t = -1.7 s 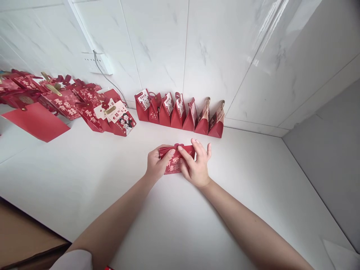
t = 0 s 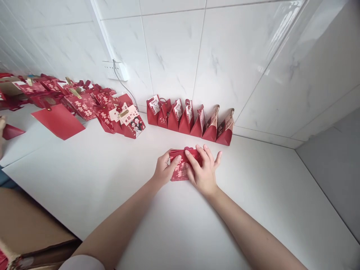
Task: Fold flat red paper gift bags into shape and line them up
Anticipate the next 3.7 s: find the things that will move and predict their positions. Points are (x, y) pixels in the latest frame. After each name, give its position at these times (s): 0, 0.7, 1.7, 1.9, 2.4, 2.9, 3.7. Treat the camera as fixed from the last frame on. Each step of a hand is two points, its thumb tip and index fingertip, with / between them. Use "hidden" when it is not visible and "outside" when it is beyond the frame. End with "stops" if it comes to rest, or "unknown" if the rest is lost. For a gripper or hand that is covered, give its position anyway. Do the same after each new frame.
red gift bag with gold characters: (182, 165) (183, 164) (183, 169) (183, 171) (183, 172) stops
left hand: (182, 157)/(183, 156) (178, 155)/(180, 154) (182, 161)/(181, 160) (181, 162)/(181, 161) (181, 161)/(180, 161) stops

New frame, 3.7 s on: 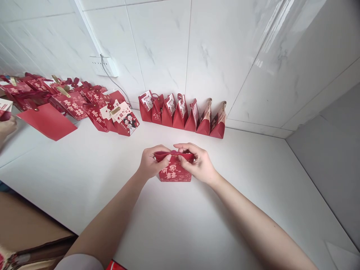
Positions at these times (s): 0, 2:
red gift bag with gold characters: (174, 167) (178, 149)
right hand: (180, 157)/(175, 148) (181, 162)/(182, 151)

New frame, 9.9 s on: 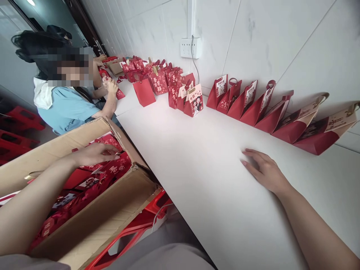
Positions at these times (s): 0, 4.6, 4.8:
red and cream gift bag with cartoon couple: (326, 133) hidden (340, 121)
left hand: (120, 156)/(119, 153) (235, 133)/(239, 126) (237, 133)/(240, 128)
right hand: (244, 162)/(242, 154) (328, 119)/(316, 108) (345, 102)/(340, 101)

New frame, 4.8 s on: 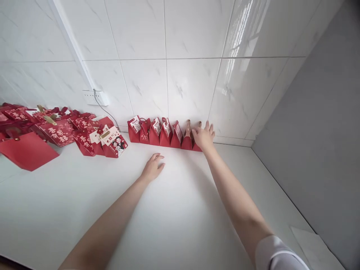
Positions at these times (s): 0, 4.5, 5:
red and cream gift bag with cartoon couple: (197, 140) (171, 156) (174, 159)
left hand: (163, 164)/(164, 158) (164, 154)/(170, 154) unknown

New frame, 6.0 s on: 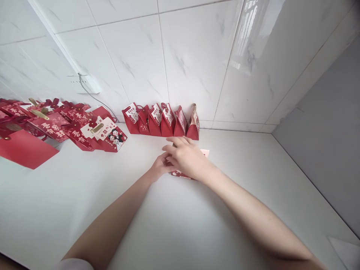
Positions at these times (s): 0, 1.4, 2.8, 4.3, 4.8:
red and cream gift bag with cartoon couple: (190, 165) (190, 162) (186, 163) (180, 152) (180, 152)
right hand: (172, 158)/(163, 157) (197, 148)/(193, 152) (195, 138)/(189, 129) (194, 155)/(192, 156) (193, 155)/(191, 160)

